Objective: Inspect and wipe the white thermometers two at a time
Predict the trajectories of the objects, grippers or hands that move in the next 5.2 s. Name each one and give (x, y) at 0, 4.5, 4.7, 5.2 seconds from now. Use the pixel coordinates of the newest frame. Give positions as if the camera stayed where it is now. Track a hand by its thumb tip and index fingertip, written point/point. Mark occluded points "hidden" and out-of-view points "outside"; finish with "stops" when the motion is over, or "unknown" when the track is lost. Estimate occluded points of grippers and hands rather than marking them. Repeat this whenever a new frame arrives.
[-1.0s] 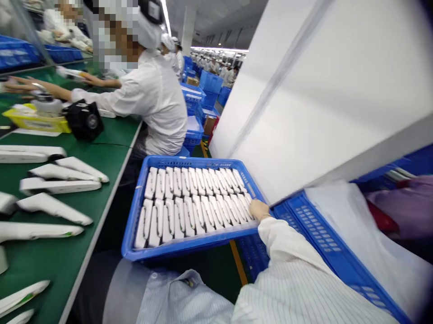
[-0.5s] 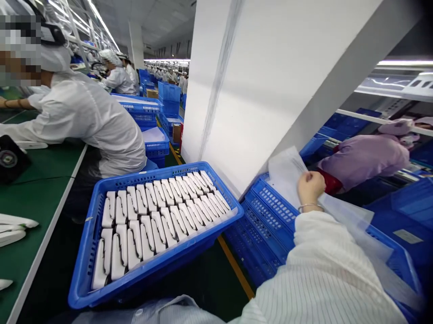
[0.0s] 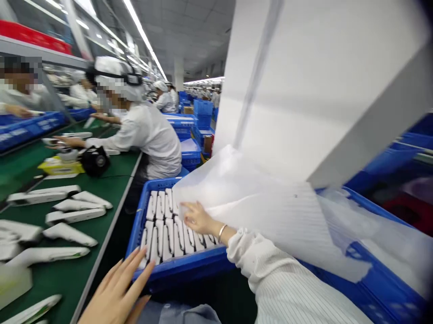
translucent white foam sheet: (260, 202) (204, 212) (203, 214) (207, 207)
right hand: (186, 222)/(186, 221) (217, 227)/(217, 215) (204, 240)/(202, 228) (169, 195)/(173, 188)

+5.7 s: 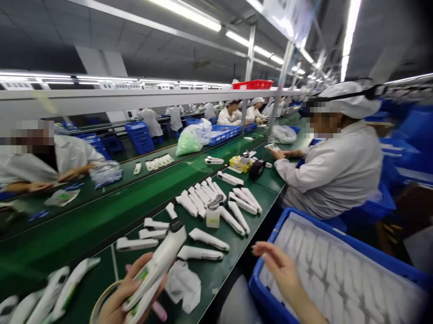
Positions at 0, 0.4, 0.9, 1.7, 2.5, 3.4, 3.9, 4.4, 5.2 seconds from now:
white thermometer: hidden (154, 292) (145, 263) (122, 269) (73, 261) (70, 256) (81, 257) (137, 249) (138, 254)
white thermometer: hidden (162, 295) (165, 260) (142, 274) (102, 251) (98, 245) (106, 248) (146, 254) (148, 251)
pink toothbrush: (158, 310) (158, 310) (158, 310) (158, 310) hidden (137, 274) (165, 262) hidden hidden
right hand: (257, 253)/(249, 244) (169, 272)/(157, 262) (168, 229)/(156, 233) (132, 268)/(131, 252) (136, 294)/(127, 280) (150, 291)/(124, 273) (161, 254)/(162, 242) (151, 236)/(147, 231) (133, 261)/(155, 226)

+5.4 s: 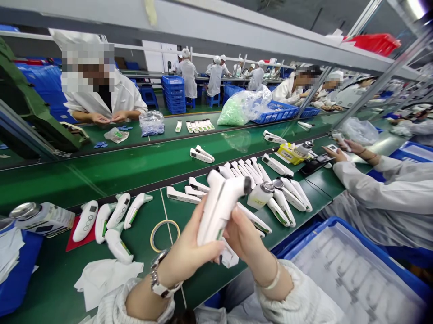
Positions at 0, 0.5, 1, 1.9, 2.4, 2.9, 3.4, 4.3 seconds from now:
white thermometer: (210, 205) (48, 190) (86, 184) (227, 216) (205, 215) (209, 224) (211, 230) (214, 234)
white thermometer: (223, 209) (75, 191) (107, 184) (242, 222) (239, 227) (241, 232) (244, 239) (254, 236)
white thermometer: (200, 157) (192, 157) (176, 212) (189, 227) stops
white thermometer: (204, 152) (196, 152) (180, 199) (194, 211) stops
left hand: (222, 238)/(205, 194) (96, 197)/(73, 178) (120, 199)/(101, 170) (224, 233)/(220, 201) (213, 215)/(217, 207) (203, 206)/(225, 220) (205, 212)/(227, 218) (212, 231)/(223, 212)
right hand: (227, 204)/(214, 194) (196, 161)/(198, 157) (195, 210)/(196, 211) (237, 219)/(228, 206) (246, 214)/(235, 203) (249, 219)/(234, 206) (253, 234)/(237, 214) (254, 221)/(245, 211)

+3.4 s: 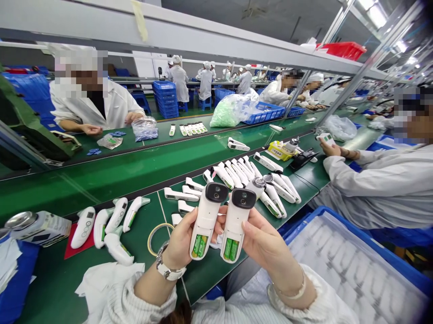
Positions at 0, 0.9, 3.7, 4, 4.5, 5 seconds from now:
white thermometer: (235, 225) (246, 224) hidden hidden hidden hidden
white thermometer: (237, 146) (237, 146) (237, 146) (237, 146) (169, 158) (117, 168)
white thermometer: (239, 142) (239, 142) (239, 142) (239, 142) (172, 152) (136, 168)
left hand: (200, 205)/(221, 210) (207, 221)/(217, 205) (210, 243)/(219, 229) (194, 203)/(197, 191) (92, 196)/(104, 188) (142, 175)/(147, 171)
right hand: (243, 219)/(228, 204) (244, 210)/(237, 203) (276, 192)/(276, 189) (272, 154)/(268, 151) (183, 162)/(184, 159) (177, 167)/(175, 171)

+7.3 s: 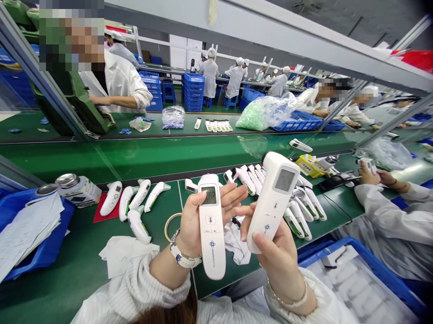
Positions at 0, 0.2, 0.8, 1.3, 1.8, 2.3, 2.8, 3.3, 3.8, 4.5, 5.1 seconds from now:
white thermometer: (212, 228) (216, 233) (211, 228) (204, 221) (219, 214) (224, 209) (216, 212) (220, 211) (210, 203) (212, 209) (208, 210)
white thermometer: (272, 203) (275, 203) (267, 208) (262, 238) (233, 214) (237, 209) (242, 207) (242, 209) (242, 205) (239, 209) (242, 215)
left hand: (207, 190)/(236, 184) (212, 193)/(244, 192) (209, 190)/(240, 188) (200, 184)/(231, 180) (212, 184)/(225, 179) (224, 195)/(228, 181) (220, 188)/(218, 177) (231, 196)/(223, 179) (204, 178)/(205, 168) (214, 182)/(212, 174) (208, 179)/(218, 182)
right hand: (254, 228)/(250, 209) (250, 235)/(241, 213) (251, 236)/(246, 213) (247, 271)/(237, 241) (237, 221)/(234, 194) (238, 229)/(242, 194) (238, 219)/(242, 197) (237, 217)/(243, 194) (252, 204)/(241, 192) (245, 223)/(244, 193) (255, 225)/(239, 211)

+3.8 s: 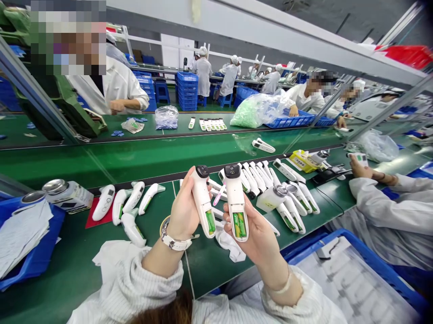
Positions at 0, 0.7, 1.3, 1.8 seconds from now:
white thermometer: (204, 202) (204, 208) (200, 209) (192, 211)
white thermometer: (236, 202) (237, 206) (246, 213) (239, 216)
left hand: (195, 178)/(197, 168) (205, 181)/(203, 173) (199, 179)/(209, 181) (187, 179)/(204, 183)
right hand: (243, 201)/(234, 189) (236, 220)/(236, 191) (245, 222)/(231, 209) (244, 215)/(227, 211)

